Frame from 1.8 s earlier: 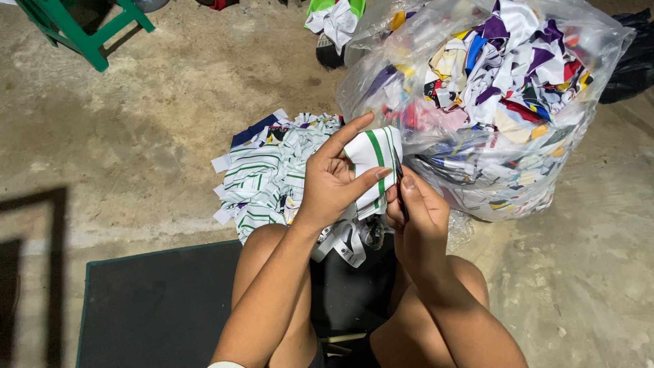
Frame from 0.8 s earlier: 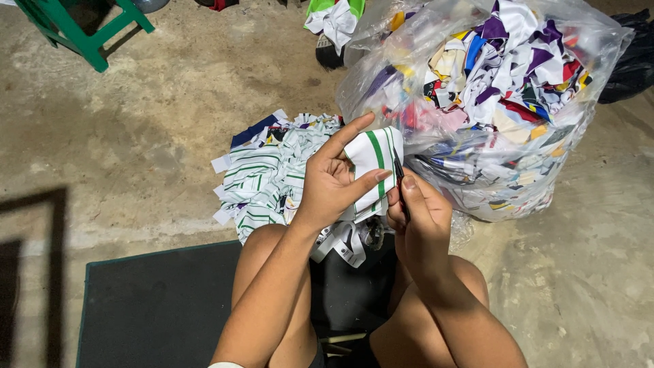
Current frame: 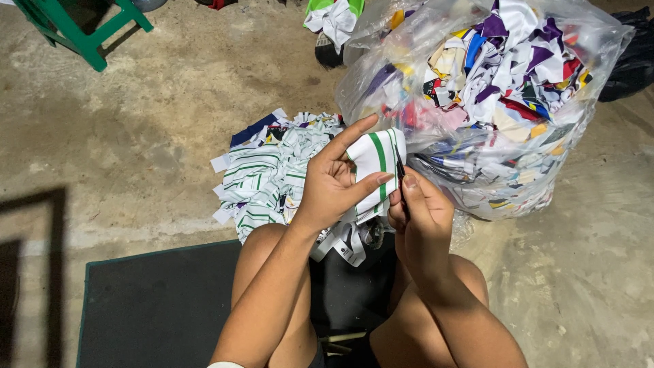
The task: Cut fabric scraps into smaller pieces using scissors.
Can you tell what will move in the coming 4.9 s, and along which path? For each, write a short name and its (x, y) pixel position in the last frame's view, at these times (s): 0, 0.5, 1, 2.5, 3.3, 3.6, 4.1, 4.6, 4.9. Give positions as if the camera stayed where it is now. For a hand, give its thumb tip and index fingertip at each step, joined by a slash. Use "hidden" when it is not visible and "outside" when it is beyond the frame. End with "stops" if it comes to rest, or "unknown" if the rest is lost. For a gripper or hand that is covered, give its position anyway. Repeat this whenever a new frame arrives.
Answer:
white fabric scrap with green stripes: (377, 167) (380, 169) (384, 171) (357, 181) (375, 185) (372, 200) (362, 185) (371, 186) (341, 197)
red and green thread snips: (402, 183) (405, 185) (407, 186) (426, 163) (424, 166) (419, 166) (403, 166) (417, 161) (376, 174)
left hand: (389, 177)/(371, 118) (391, 181)/(377, 122) (393, 183)/(384, 124) (362, 152)/(368, 138) (379, 170)/(385, 166) (386, 165)/(385, 172) (376, 164)/(365, 127) (364, 151)/(355, 112) (342, 157)/(350, 126)
right hand: (409, 180)/(394, 163) (411, 182)/(400, 164) (413, 180)/(399, 163) (416, 167)/(405, 157) (403, 167)/(404, 164) (400, 164)/(400, 158) (380, 179)/(382, 168) (394, 171)/(393, 163) (365, 184)/(353, 173)

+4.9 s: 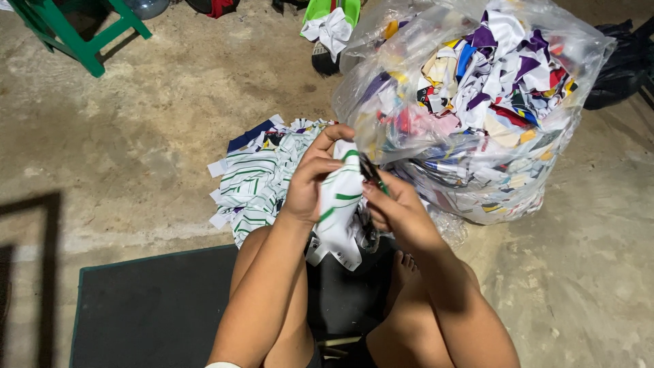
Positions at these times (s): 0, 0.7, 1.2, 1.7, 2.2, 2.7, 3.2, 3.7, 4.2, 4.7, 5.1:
white fabric scrap with green stripes: (340, 199) (371, 176) (376, 197) (346, 223) (346, 164) (355, 177) (364, 179) (374, 182) (380, 184) stops
red and green thread snips: (374, 177) (447, 161) (450, 152) (436, 159) (392, 198) (388, 200) (395, 198) (402, 204) stops
left hand: (341, 161)/(349, 131) (333, 174)/(345, 148) (349, 222)/(339, 225) (364, 176)/(353, 196) (356, 151)/(341, 139) (366, 170)/(350, 147) (374, 176)/(357, 149) (390, 192)/(376, 158) (395, 196)/(382, 163) stops
right hand: (363, 187)/(351, 177) (416, 182)/(430, 173) (420, 165)/(434, 154) (415, 159)/(425, 150) (405, 193)/(379, 186) (401, 193)/(372, 197) (408, 197)/(384, 189) (414, 193)/(392, 220) (418, 194)/(396, 222) stops

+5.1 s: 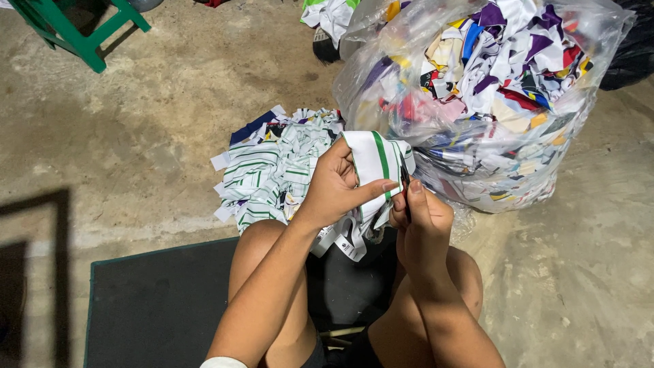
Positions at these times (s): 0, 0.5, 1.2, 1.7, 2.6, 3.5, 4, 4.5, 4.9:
white fabric scrap with green stripes: (379, 171) (379, 170) (379, 170) (378, 170) (385, 176) (367, 173) (370, 203) (371, 192) (357, 166)
red and green thread snips: (406, 189) (406, 189) (405, 187) (404, 189) (410, 189) (432, 188) (407, 190) (416, 171) (387, 186)
left hand: (394, 183)/(380, 147) (394, 183)/(379, 147) (392, 185)/(379, 145) (391, 186)/(377, 145) (392, 192)/(386, 149) (379, 181)/(369, 143) (376, 158)/(365, 187) (369, 153)/(380, 154) (362, 146)/(349, 118)
right hand: (419, 180)/(399, 210) (418, 181)/(397, 210) (419, 181)/(401, 215) (417, 181)/(400, 214) (423, 181)/(405, 215) (441, 183)/(410, 181) (388, 191)/(387, 185) (421, 178)/(400, 171) (406, 187)/(377, 191)

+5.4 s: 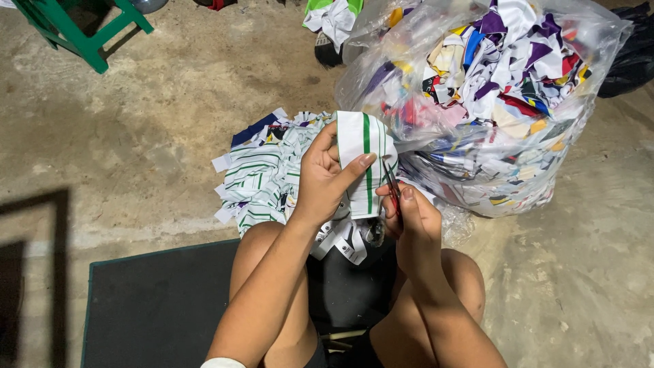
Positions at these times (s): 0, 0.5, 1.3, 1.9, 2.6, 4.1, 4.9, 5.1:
white fabric scrap with green stripes: (366, 162) (372, 162) (387, 164) (395, 164) (395, 165) (375, 201) (368, 219) (346, 174)
red and green thread snips: (392, 189) (395, 192) (404, 192) (411, 189) (412, 189) (454, 182) (432, 183) (401, 190)
left hand: (371, 155)/(355, 119) (376, 163)/(363, 122) (390, 172)/(379, 130) (398, 171)/(387, 132) (392, 172)/(383, 136) (371, 201)/(370, 176) (358, 158)/(363, 156) (346, 137)/(349, 149)
right hand: (409, 189)/(378, 191) (410, 189)/(379, 191) (420, 189)/(390, 193) (426, 190)/(398, 196) (425, 190)/(401, 199) (412, 190)/(434, 183) (445, 178)/(412, 178) (420, 187)/(385, 189)

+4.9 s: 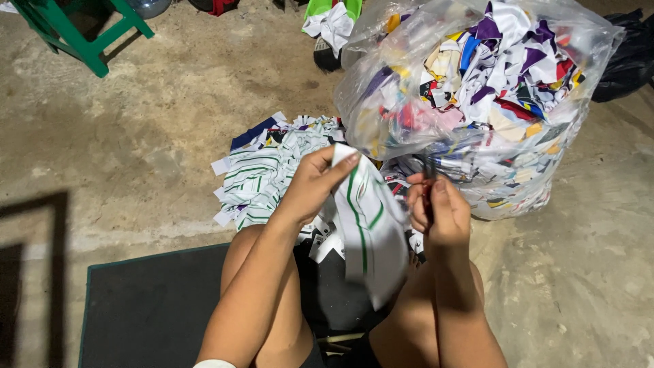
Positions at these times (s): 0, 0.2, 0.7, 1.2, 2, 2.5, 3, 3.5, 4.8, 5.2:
white fabric scrap with green stripes: (366, 220) (344, 176) (357, 185) (361, 172) (373, 183) (378, 185) (379, 185) (378, 183) (375, 184) (380, 186)
red and green thread snips: (429, 184) (398, 191) (380, 192) (387, 193) (395, 198) (399, 198) stops
left hand: (356, 160)/(361, 158) (344, 139)/(347, 150) (350, 149)/(359, 148) (353, 154)/(359, 144) (374, 167)/(376, 157) (378, 169)/(381, 161) (375, 168)/(380, 160) (372, 169)/(377, 160) (370, 166)/(374, 158) (376, 170)/(381, 161)
right hand: (441, 179)/(410, 179) (417, 189)/(383, 190) (396, 191)/(367, 195) (400, 189)/(372, 194) (408, 190)/(379, 195) (411, 190)/(386, 199) (413, 190)/(388, 202) stops

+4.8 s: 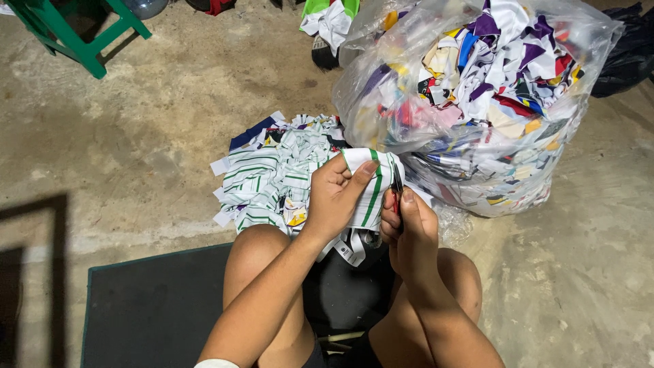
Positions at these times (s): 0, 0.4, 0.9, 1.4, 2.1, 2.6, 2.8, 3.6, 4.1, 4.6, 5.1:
white fabric scrap with green stripes: (374, 183) (379, 185) (377, 186) (381, 188) (381, 188) (354, 182) (348, 216) (349, 221) (382, 215) (389, 204) (387, 198)
red and green thread snips: (396, 194) (401, 196) (398, 196) (402, 198) (402, 197) (424, 184) (425, 191) (402, 208) (404, 203) (442, 180) (469, 177)
left hand: (369, 164)/(373, 157) (376, 169)/(380, 159) (372, 167)/(376, 157) (379, 172)/(384, 164) (379, 172)/(384, 166) (326, 150)/(340, 146) (329, 182)/(348, 176) (356, 192)/(371, 177) (398, 240)/(394, 204) (389, 205)/(408, 180) (368, 168)/(370, 156)
right hand: (409, 190)/(386, 205) (413, 189)/(388, 203) (411, 191)/(386, 205) (416, 192)/(392, 205) (413, 191)/(394, 210) (429, 186)/(408, 194) (393, 198)/(406, 205) (372, 218)/(377, 195) (401, 210)/(389, 190) (441, 195)/(423, 191) (432, 188)/(441, 175)

